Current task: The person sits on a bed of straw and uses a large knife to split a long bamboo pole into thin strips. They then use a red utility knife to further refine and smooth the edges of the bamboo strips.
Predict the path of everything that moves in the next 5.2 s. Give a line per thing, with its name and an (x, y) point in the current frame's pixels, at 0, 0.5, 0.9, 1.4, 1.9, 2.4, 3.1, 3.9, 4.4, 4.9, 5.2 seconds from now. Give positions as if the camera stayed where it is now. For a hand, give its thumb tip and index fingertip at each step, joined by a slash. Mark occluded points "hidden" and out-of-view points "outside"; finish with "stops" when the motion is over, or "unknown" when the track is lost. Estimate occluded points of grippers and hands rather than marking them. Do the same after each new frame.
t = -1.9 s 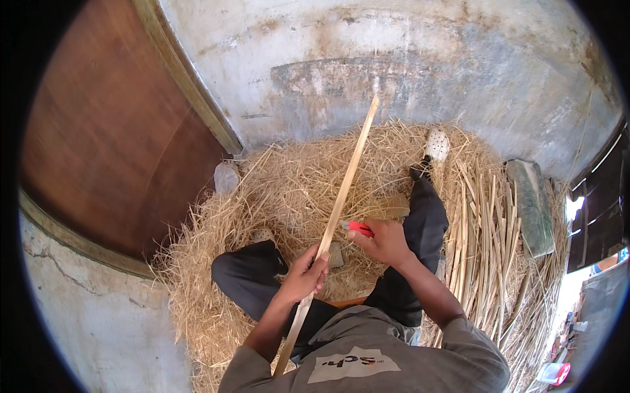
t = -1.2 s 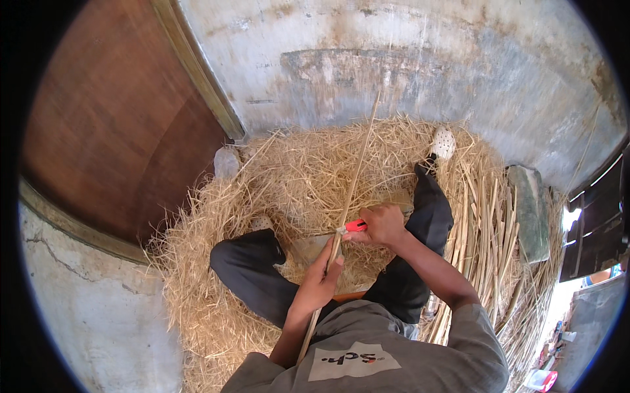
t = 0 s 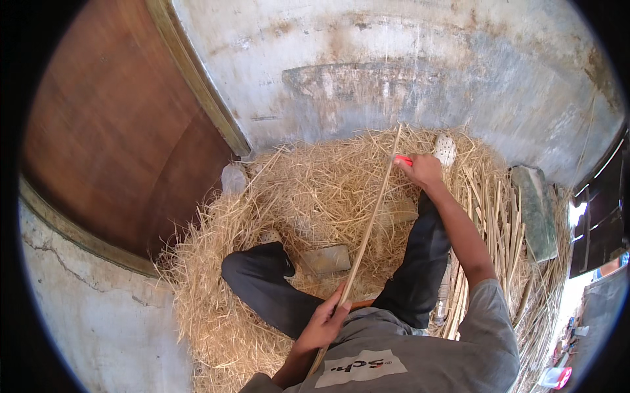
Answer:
long bamboo strip: (361, 252) (364, 254) (345, 246) (337, 247) (346, 246) (350, 249) (336, 244) (336, 245) (332, 249) (342, 249) (349, 254)
red utility knife: (405, 161) (405, 171) (359, 251) (351, 243) (369, 203) (382, 173) (387, 223) (346, 254) (349, 238) (363, 211) (385, 172)
left hand: (350, 304)/(347, 282) (348, 299)/(349, 282) (334, 286)/(338, 270) (332, 288)/(331, 269) (337, 295)/(335, 274) (340, 303)/(338, 281) (326, 289)/(333, 273) (331, 295)/(328, 273) (330, 299)/(325, 277) (334, 299)/(330, 276) (338, 314)/(335, 291)
right hand: (395, 160)/(413, 166) (408, 154)/(413, 182) (349, 261)/(372, 249) (340, 252)/(366, 242) (353, 216)/(374, 214) (371, 177)/(388, 181) (375, 225)/(390, 229) (337, 251)/(362, 243) (338, 248)/(363, 240) (347, 226)/(368, 217) (370, 177)/(387, 180)

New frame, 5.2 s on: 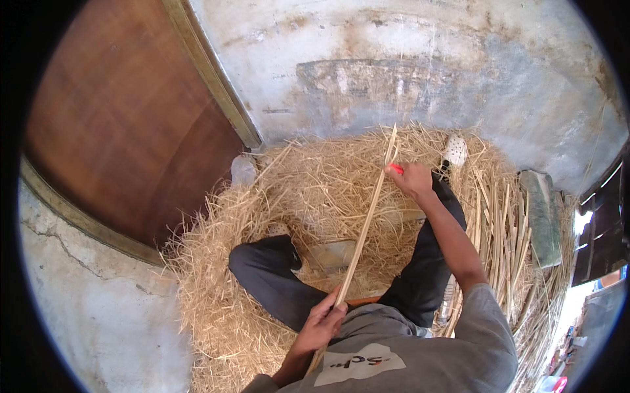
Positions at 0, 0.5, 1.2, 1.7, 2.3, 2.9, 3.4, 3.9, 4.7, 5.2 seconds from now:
long bamboo strip: (359, 250) (366, 248) (350, 247) (352, 238) (364, 248) (360, 246) (350, 249) (355, 251) (359, 251) (368, 255)
red utility knife: (397, 169) (415, 161) (367, 230) (359, 248) (399, 176) (384, 213) (367, 232) (369, 241) (381, 216) (416, 157)
left hand: (346, 310)/(344, 286) (347, 307)/(347, 284) (338, 301)/(338, 278) (335, 298)/(341, 279) (345, 309)/(350, 288) (341, 301)/(346, 280) (340, 304)/(340, 280) (344, 306)/(343, 282) (344, 313)/(343, 289) (350, 315)/(350, 292)
right hand: (382, 173)/(399, 177) (402, 158)/(417, 174) (353, 240)/(379, 234) (350, 251)/(376, 240) (389, 177)/(404, 181) (369, 224)/(389, 222) (356, 241)/(377, 236) (361, 237)/(380, 231) (372, 212)/(388, 211) (407, 155)/(422, 169)

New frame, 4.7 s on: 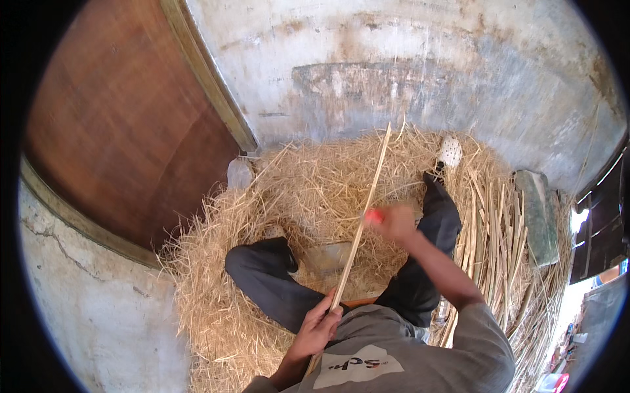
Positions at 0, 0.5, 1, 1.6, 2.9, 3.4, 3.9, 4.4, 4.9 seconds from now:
red utility knife: (375, 216) (409, 158) (368, 258) (358, 246) (364, 253) (356, 240) (375, 201) (384, 183) (384, 204)
left hand: (340, 312)/(339, 289) (346, 314)/(345, 291) (344, 305)/(341, 280) (335, 311)/(329, 285) (331, 305)/(339, 283) (327, 303)/(336, 284) (334, 312)/(334, 285) (342, 312)/(339, 283) (339, 309)/(342, 284)
right hand: (366, 212)/(382, 211) (400, 156)/(416, 169) (357, 261)/(379, 251) (351, 245)/(375, 236) (355, 259)/(376, 250) (347, 242)/(370, 232) (361, 210)/(380, 210) (374, 186)/(390, 185) (372, 207)/(385, 212)

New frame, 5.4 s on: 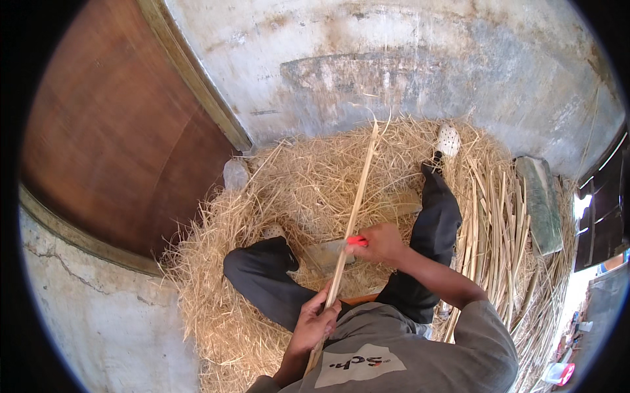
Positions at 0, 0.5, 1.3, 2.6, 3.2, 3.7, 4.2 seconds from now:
long bamboo strip: (345, 249) (350, 259) (338, 253) (336, 256) (355, 260) (350, 253) (343, 257)
red utility knife: (357, 241) (389, 177) (356, 233) (360, 212) (401, 155) (374, 198) (360, 228)
left hand: (340, 310)/(336, 279) (337, 313)/(332, 283) (333, 311)/(328, 282) (330, 321)/(325, 291) (342, 322)/(339, 292) (335, 319)/(332, 283) (332, 327)/(329, 290)
right hand: (348, 245)/(369, 236) (367, 179)/(380, 188) (344, 236)/(367, 230) (351, 203)/(373, 204) (394, 157)/(405, 177) (357, 215)/(380, 213) (353, 222)/(372, 218)

